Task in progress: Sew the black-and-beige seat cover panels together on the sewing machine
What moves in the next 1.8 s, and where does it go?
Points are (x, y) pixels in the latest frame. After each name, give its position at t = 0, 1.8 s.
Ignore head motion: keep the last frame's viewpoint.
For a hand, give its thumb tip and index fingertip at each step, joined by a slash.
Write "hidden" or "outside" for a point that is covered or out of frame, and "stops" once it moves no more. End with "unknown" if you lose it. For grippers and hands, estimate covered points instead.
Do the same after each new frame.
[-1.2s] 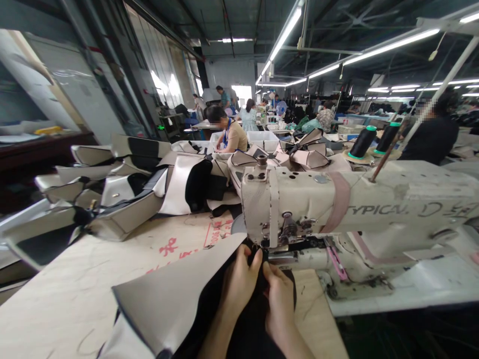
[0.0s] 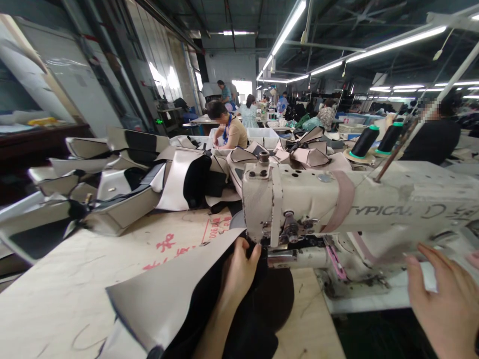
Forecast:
black-and-beige cover panel: (183, 302) (191, 297)
left hand: (257, 248)/(250, 251) (257, 243)/(252, 241)
right hand: (398, 267)/(411, 250) (268, 260)/(266, 276)

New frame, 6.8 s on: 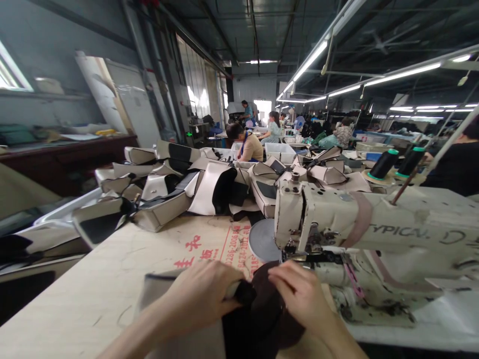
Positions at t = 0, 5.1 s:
right hand: (274, 281)/(267, 281) outside

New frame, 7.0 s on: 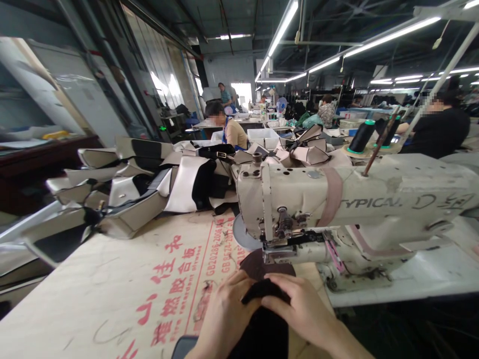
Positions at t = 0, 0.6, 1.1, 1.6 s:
black-and-beige cover panel with buckle strap: (258, 324) (264, 335) (258, 334) (256, 346)
left hand: (260, 296)/(261, 298) (263, 310)/(264, 314) (268, 293)/(253, 311) (267, 296)/(257, 309)
right hand: (265, 298)/(261, 281) (271, 318)/(262, 307) (271, 315)/(283, 320) (273, 307)/(269, 305)

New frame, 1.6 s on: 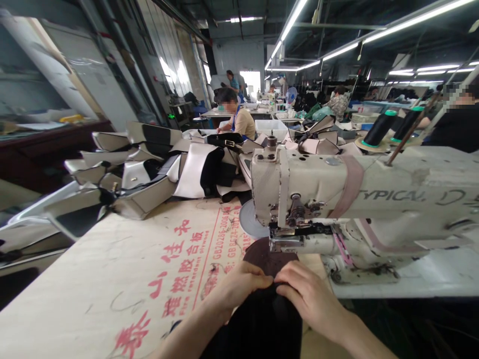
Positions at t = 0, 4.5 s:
black-and-beige cover panel with buckle strap: (262, 324) (197, 246)
left hand: (272, 280)/(263, 291) (269, 245)/(259, 254)

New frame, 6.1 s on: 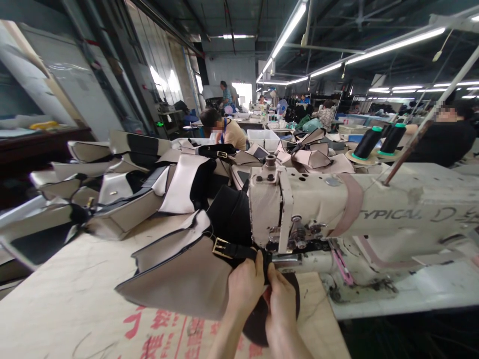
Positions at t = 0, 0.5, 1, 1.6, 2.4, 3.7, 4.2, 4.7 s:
black-and-beige cover panel with buckle strap: (196, 261) (194, 259) (193, 262) (195, 264) (201, 250) (183, 267) (182, 266) (119, 321)
left hand: (259, 255)/(259, 265) (258, 255)/(260, 261) (258, 252)/(257, 265) (259, 254)/(258, 257) (257, 247)/(255, 257) (259, 270)/(259, 260) (243, 269)/(252, 259) (183, 311)/(196, 287)
right hand: (270, 264)/(263, 269) (270, 258)/(262, 266) (418, 276)/(425, 255) (419, 288)/(423, 265) (420, 284)/(425, 258) unknown

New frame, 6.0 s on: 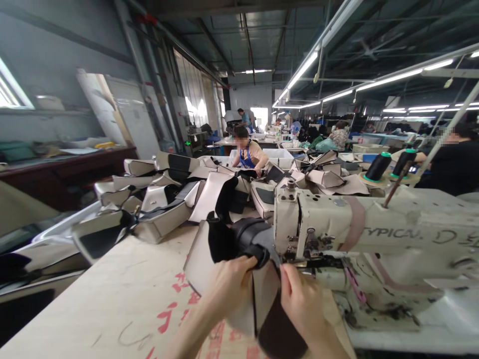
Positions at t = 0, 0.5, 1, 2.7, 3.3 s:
black-and-beige cover panel with buckle strap: (236, 269) (268, 344) outside (290, 343) (296, 335)
right hand: (287, 273)/(282, 272) (289, 312)/(277, 291) outside/(283, 322) (316, 330)/(294, 320) (322, 337)/(295, 325)

